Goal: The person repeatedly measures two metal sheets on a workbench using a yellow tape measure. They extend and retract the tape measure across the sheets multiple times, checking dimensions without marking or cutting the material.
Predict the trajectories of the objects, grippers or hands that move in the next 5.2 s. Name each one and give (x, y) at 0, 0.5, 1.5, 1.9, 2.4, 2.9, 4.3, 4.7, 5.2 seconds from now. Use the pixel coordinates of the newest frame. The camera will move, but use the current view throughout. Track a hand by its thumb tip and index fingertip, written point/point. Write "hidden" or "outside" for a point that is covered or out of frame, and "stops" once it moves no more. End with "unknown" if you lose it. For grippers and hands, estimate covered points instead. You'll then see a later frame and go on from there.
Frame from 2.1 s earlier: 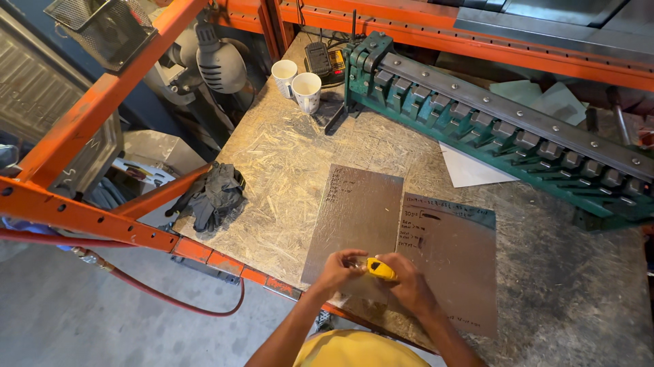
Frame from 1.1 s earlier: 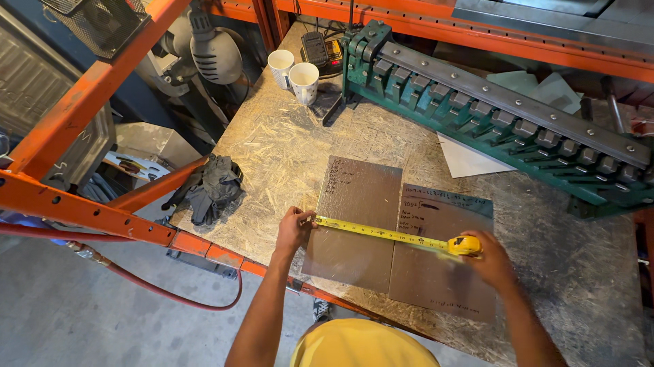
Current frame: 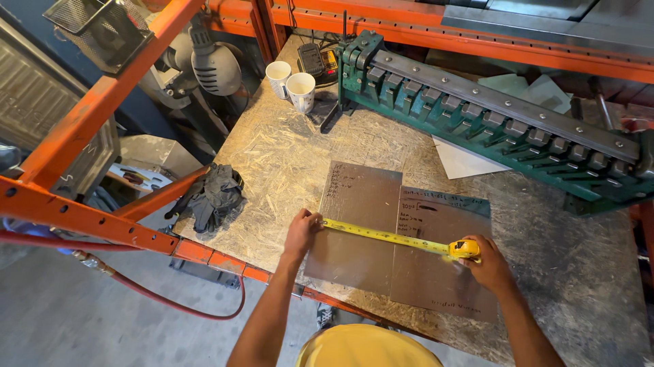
yellow tape measure: (465, 249) (430, 261) (554, 297) (570, 302) (568, 300) (526, 288) (393, 250) stops
left hand: (324, 228)/(323, 221) (392, 265)/(390, 256) (397, 272)/(397, 260) (397, 271)/(398, 262) (396, 271)/(398, 261) (398, 269)/(399, 259) (358, 239)/(356, 235) (345, 235)/(342, 218) (344, 234)/(342, 218)
right hand: (461, 262)/(464, 237) (429, 276)/(427, 251) (555, 314)/(552, 287) (571, 321)/(568, 292) (571, 319)/(569, 289) (528, 303)/(526, 277) (441, 254)/(445, 243) (466, 260)/(470, 249) (466, 259)/(470, 248)

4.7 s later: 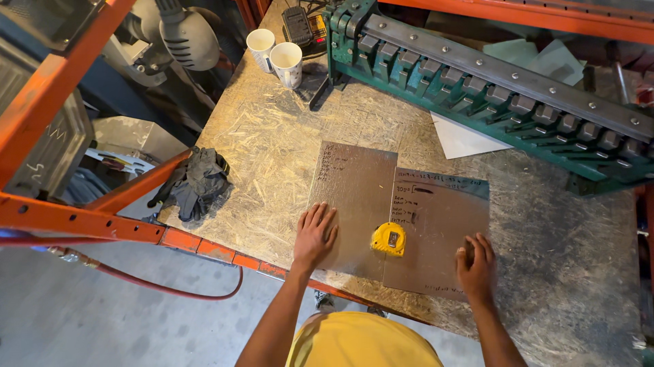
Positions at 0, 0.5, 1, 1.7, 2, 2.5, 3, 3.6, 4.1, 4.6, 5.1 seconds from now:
yellow tape measure: (388, 240) (388, 240) (388, 240) (389, 239) (383, 253) (372, 243) (389, 217) (389, 211) (521, 231) (533, 238) (534, 240)
left hand: (338, 227)/(335, 208) (336, 226)/(334, 208) (338, 227)/(337, 210) (337, 228)/(336, 211) (342, 238)/(348, 230) (360, 241)/(365, 230) (320, 214)/(320, 202) (306, 202)/(310, 196) (308, 200)/(309, 189) stops
right hand: (463, 250)/(468, 237) (464, 248)/(468, 237) (451, 243)/(461, 232) (386, 251)/(395, 224) (381, 271)/(383, 239) (376, 256)/(364, 233) (388, 231)/(380, 207) (387, 226)/(381, 199) (518, 245)/(522, 219) (534, 252)/(537, 226) (533, 253)/(539, 228)

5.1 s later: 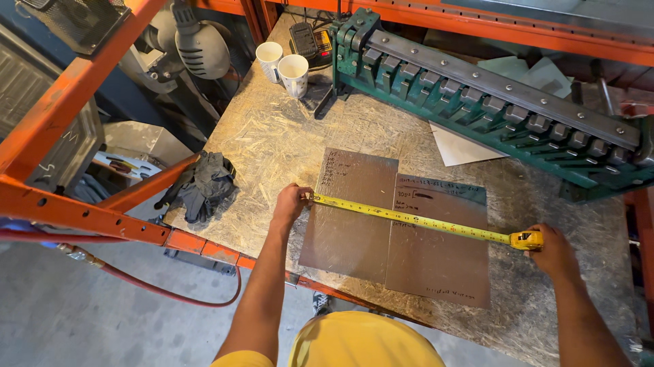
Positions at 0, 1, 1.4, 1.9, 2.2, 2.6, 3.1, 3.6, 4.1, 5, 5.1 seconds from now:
yellow tape measure: (526, 241) (401, 251) (455, 260) (529, 276) (527, 276) (429, 261) (374, 242) (336, 241) (414, 258) (360, 246) (358, 247)
left hand: (311, 202)/(313, 191) (383, 258)/(384, 251) (384, 258)/(385, 249) (383, 254)/(388, 245) (383, 254)/(387, 247) (385, 258)/(386, 249) (354, 248)/(355, 236) (301, 243)/(304, 233) (301, 241)/(303, 233) (331, 250)/(335, 240) (338, 253)/(342, 244)
right hand: (527, 255)/(531, 231) (404, 269)/(399, 243) (458, 276)/(454, 252) (534, 293)/(534, 264) (529, 292)/(529, 264) (432, 275)/(428, 251) (377, 258)/(372, 233) (338, 257)/(331, 234) (419, 275)/(412, 247) (365, 262)/(358, 236) (363, 262)/(354, 237)

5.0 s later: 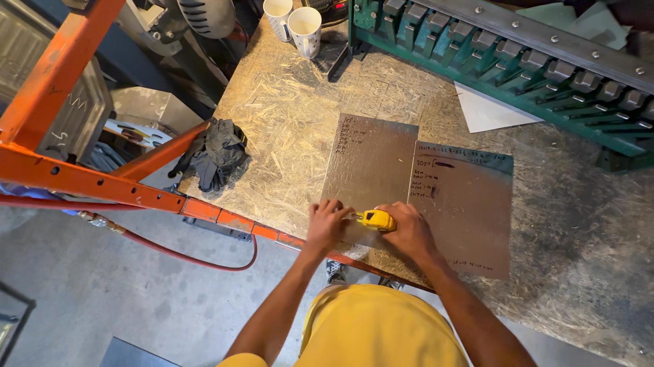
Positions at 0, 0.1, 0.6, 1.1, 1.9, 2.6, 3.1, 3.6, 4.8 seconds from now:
yellow tape measure: (378, 219) (377, 221) (433, 210) (435, 208) (435, 208) (435, 208) (438, 207) (435, 209) (355, 193)
left hand: (349, 223)/(353, 213) (356, 226)/(360, 217) (410, 215)/(410, 216) (420, 216)/(410, 219) (441, 202)/(416, 183) (423, 198)/(418, 187) (370, 213)/(377, 206) (364, 218)/(371, 212) (311, 197)/(317, 190)
right hand: (384, 236)/(377, 209) (382, 236)/(374, 211) (433, 216)/(449, 197) (478, 235)/(502, 219) (482, 242)/(508, 224) (485, 241)/(508, 224) (435, 219)/(454, 190) (426, 225)/(442, 194) (349, 213)/(346, 182)

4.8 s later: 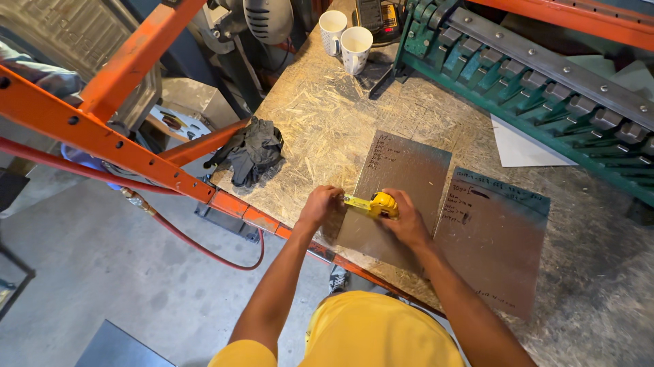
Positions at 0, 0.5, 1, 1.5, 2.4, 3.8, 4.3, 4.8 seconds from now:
yellow tape measure: (383, 205) (434, 211) (557, 262) (594, 283) (590, 282) (455, 253) (582, 297) (607, 310)
left hand: (339, 203)/(345, 196) (341, 198)/(340, 194) (340, 195)/(343, 190) (341, 197)/(344, 187) (343, 196)/(346, 189) (430, 251)/(431, 244) (431, 250)/(435, 241) (433, 251)/(437, 241)
right hand: (380, 223)/(382, 192) (429, 226)/(434, 196) (550, 278)/(556, 254) (586, 301)/(599, 273) (577, 296)/(593, 276) (455, 267)/(463, 244) (577, 313)/(584, 290) (600, 326)/(611, 301)

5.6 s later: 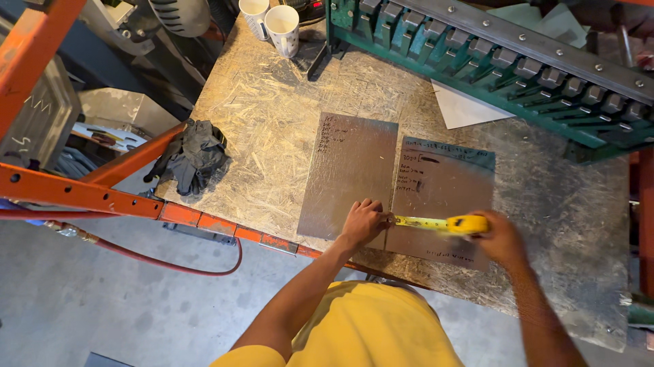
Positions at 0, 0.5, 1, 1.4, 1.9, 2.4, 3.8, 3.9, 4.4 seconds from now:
yellow tape measure: (468, 224) (408, 219) (319, 212) (340, 214) (425, 231) (420, 230) (363, 161) stops
left hand: (391, 226)/(392, 219) (390, 226)/(385, 221) (301, 216)/(303, 208) (296, 216)/(297, 209) (297, 217)/(300, 206) (295, 215)/(300, 207) (321, 187)/(317, 168) (322, 193)/(315, 172) (326, 197)/(327, 176)
right hand: (470, 242)/(470, 216) (420, 234)/(410, 209) (320, 226)/(320, 202) (340, 230)/(337, 206) (430, 248)/(428, 221) (427, 246)/(422, 220) (414, 206)/(420, 189) (436, 214)/(449, 196) (442, 223)/(451, 207)

